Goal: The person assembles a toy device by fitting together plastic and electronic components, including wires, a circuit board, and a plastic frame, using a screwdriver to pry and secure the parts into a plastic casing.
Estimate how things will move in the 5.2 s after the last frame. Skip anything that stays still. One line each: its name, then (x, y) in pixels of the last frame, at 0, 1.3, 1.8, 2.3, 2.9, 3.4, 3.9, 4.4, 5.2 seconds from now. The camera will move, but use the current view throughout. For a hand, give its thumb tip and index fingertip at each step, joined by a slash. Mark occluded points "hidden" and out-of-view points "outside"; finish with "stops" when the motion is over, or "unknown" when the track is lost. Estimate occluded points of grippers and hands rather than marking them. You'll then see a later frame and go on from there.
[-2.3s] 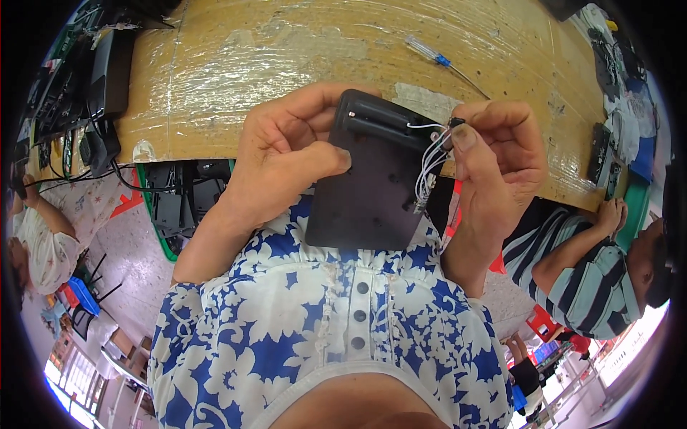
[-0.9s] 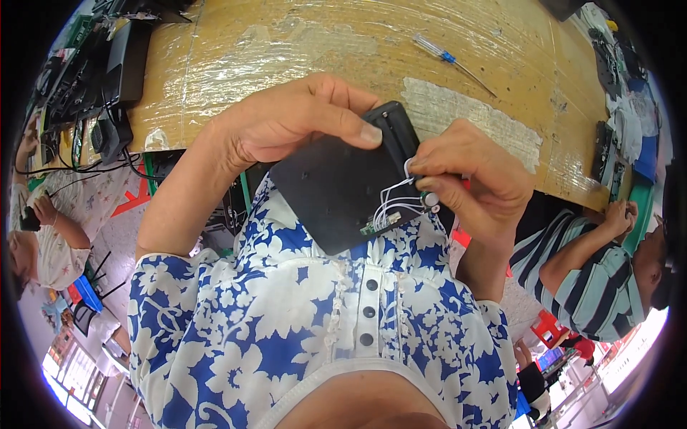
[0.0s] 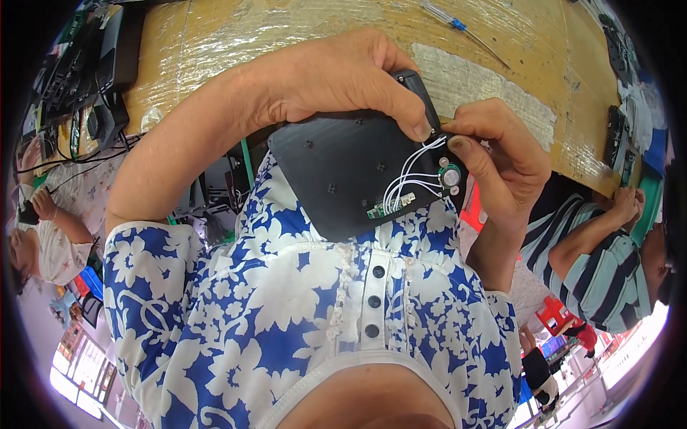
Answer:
black plastic casing with white wires and circuit board: (363, 166) (349, 167) (342, 166) (347, 166) (380, 140) (395, 142) (372, 163) (360, 162) (349, 171)
left hand: (419, 137)/(417, 124) (412, 113)/(411, 112) (408, 107)/(410, 109) (414, 104)/(415, 109) (432, 112)/(422, 96) (414, 158)/(408, 129) (398, 137)/(389, 112) (384, 128)/(386, 113) (371, 132)/(369, 126)
right hand: (451, 139)/(455, 126) (451, 126)/(449, 121) (448, 130)/(442, 116) (460, 130)/(457, 119) (467, 123)/(470, 108) (447, 165)/(463, 136) (414, 164)/(429, 126) (413, 145)/(425, 109) (395, 149)/(408, 123)

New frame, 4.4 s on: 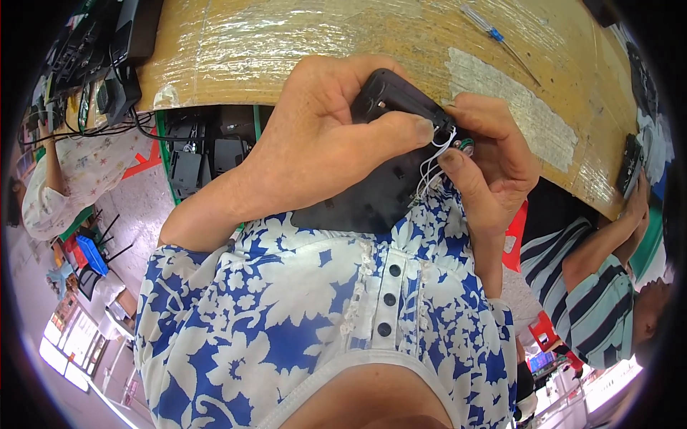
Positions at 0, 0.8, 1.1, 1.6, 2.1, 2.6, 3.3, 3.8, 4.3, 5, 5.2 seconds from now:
black plastic casing with white wires and circuit board: (384, 164) (370, 172) (376, 164) (399, 124) (401, 141) (393, 140) (415, 144) (416, 151) (412, 129) (394, 139) (394, 158)
left hand: (414, 132)/(417, 117) (398, 134)/(396, 127) (417, 132)/(414, 105) (416, 143)/(412, 103) (420, 167)/(408, 130) (402, 161)/(412, 128) (411, 163)/(423, 138) (416, 166)/(418, 145) (413, 141)/(408, 120) (389, 156)/(393, 128) (394, 168)/(397, 143)
right hand: (439, 153)/(457, 118) (420, 154)/(437, 130) (434, 140)/(455, 115) (444, 141)/(484, 103) (434, 164)/(469, 138) (443, 168)/(450, 143) (460, 170)/(465, 126) (464, 179)/(466, 147) (447, 163)/(447, 125) (445, 165)/(446, 119) (440, 179)/(443, 135)

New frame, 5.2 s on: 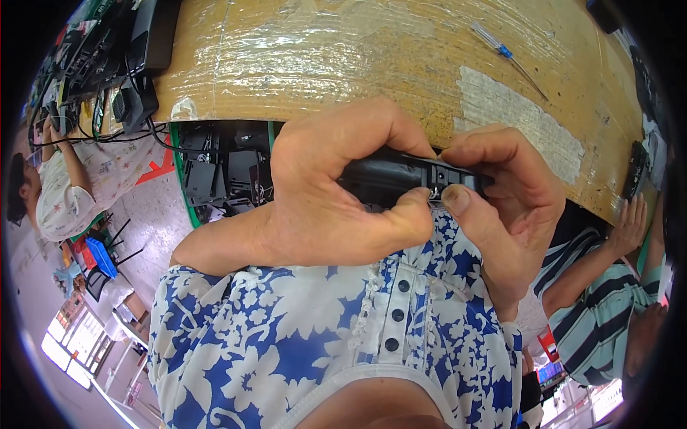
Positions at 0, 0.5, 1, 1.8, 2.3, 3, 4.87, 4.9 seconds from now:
black plastic casing with white wires and circuit board: (410, 179) (416, 210) (405, 198) (278, 182) (272, 184) (357, 185) (373, 194) (373, 194)
screwdriver with clear and blue handle: (509, 55) (509, 55) (509, 55) (509, 55) (509, 55) (509, 55) (499, 106) (491, 104)
left hand: (410, 188)/(413, 165) (415, 221)/(423, 191) (412, 202)/(417, 181) (261, 205)/(277, 158) (250, 202)/(274, 158) (376, 157)/(398, 102) (404, 176)/(414, 137) (404, 175)/(413, 136)
right hand: (452, 199)/(455, 156) (463, 213)/(459, 191) (442, 191)/(457, 190) (324, 275)/(315, 192) (307, 267)/(297, 186) (415, 162)/(424, 101) (576, 51)/(554, 84) (568, 49)/(550, 92)

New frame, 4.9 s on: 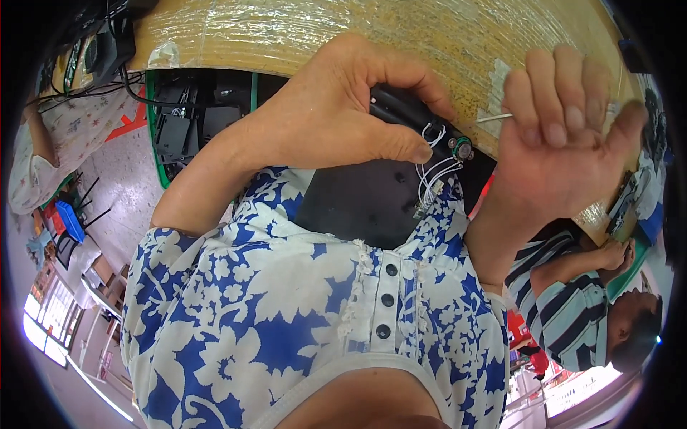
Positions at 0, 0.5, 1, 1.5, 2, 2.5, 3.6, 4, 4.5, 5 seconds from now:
black plastic casing with white wires and circuit board: (384, 174) (395, 181) (395, 179) (386, 176) (392, 172) (391, 173) (426, 145) (412, 144) (392, 161) (303, 137)
screwdriver with clear and blue handle: (542, 112) (558, 151) (558, 151) (551, 174) (566, 169) (566, 155) (530, 58) (532, 73) (521, 68) (505, 112)
left hand: (423, 158)/(440, 117) (434, 166)/(453, 125) (430, 163)/(450, 126) (421, 150)/(437, 123) (429, 158)/(448, 110) (424, 160)/(443, 118) (423, 178)/(458, 109) (399, 173)/(427, 104) (370, 184)/(398, 149) (300, 120)/(345, 86)
right hand: (625, 92)/(600, 123) (658, 146)/(611, 189) (657, 163)/(598, 196) (648, 205)/(575, 213) (666, 216)/(605, 228) (662, 193)/(594, 210) (503, 36)/(511, 24) (520, 63)/(525, 45) (512, 61)/(518, 45) (494, 114)/(498, 94)

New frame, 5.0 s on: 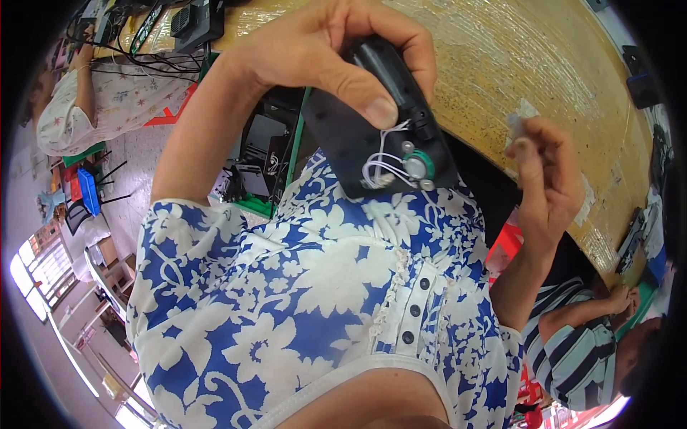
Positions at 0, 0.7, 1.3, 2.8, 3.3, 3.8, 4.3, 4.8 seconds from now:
black plastic casing with white wires and circuit board: (378, 131) (404, 161) (413, 166) (402, 173) (400, 170) (391, 177) (390, 157) (492, 146)
screwdriver with clear and blue handle: (529, 139) (491, 184) (492, 187) (497, 190) (488, 187) (473, 191) (518, 116) (534, 79)
left hand: (381, 114)/(414, 99) (421, 177)/(444, 163) (453, 173)/(458, 158) (444, 179)/(451, 172) (441, 176)/(446, 168) (433, 185)/(437, 174) (407, 181)/(422, 152) (480, 196)/(509, 150)
right hand: (520, 142)/(523, 126) (475, 188)/(482, 162) (480, 196)/(486, 168) (478, 201)/(484, 178) (472, 201)/(473, 171) (461, 203)/(464, 182) (509, 122)/(508, 100) (556, 212)/(561, 144)

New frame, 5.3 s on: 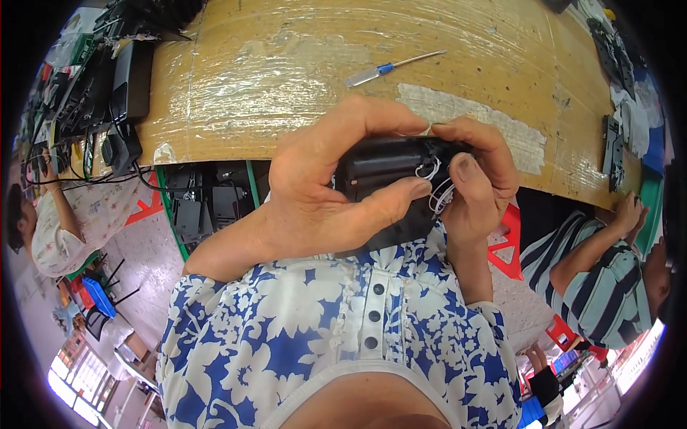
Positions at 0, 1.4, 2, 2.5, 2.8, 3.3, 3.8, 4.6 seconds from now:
black plastic casing with white wires and circuit board: (399, 188) (450, 185) (439, 182) (441, 185) (446, 187) (462, 193) (419, 187) (414, 55)
left hand: (415, 186)/(412, 130) (427, 207)/(438, 124) (416, 196)/(438, 137) (417, 199)/(444, 159) (421, 198)/(447, 157) (427, 207)/(467, 141) (426, 177)/(433, 114) (420, 137)/outside
right hand: (458, 161)/(445, 128) (461, 221)/(563, 199) (448, 208)/(520, 204) (437, 206)/(499, 202) (437, 212)/(521, 221) (450, 215)/(538, 217) (479, 162)/(487, 141) (481, 36)/(481, 14)

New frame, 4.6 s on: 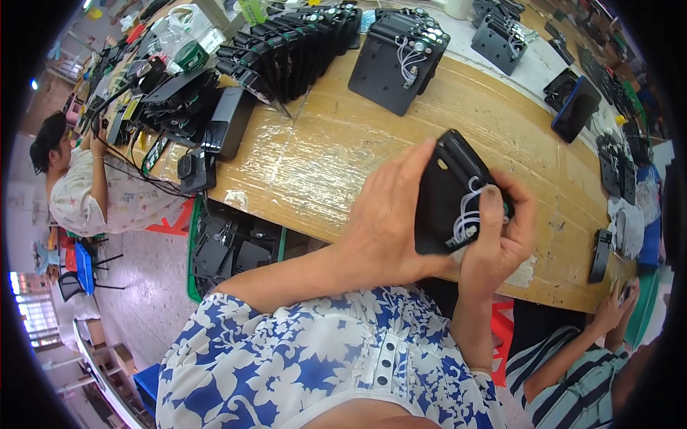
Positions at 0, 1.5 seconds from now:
black plastic casing with white wires and circuit board: (453, 198) (400, 78)
left hand: (444, 248)/(426, 139) (429, 163)/(450, 130)
right hand: (492, 190)/(497, 173) outside/(431, 425)

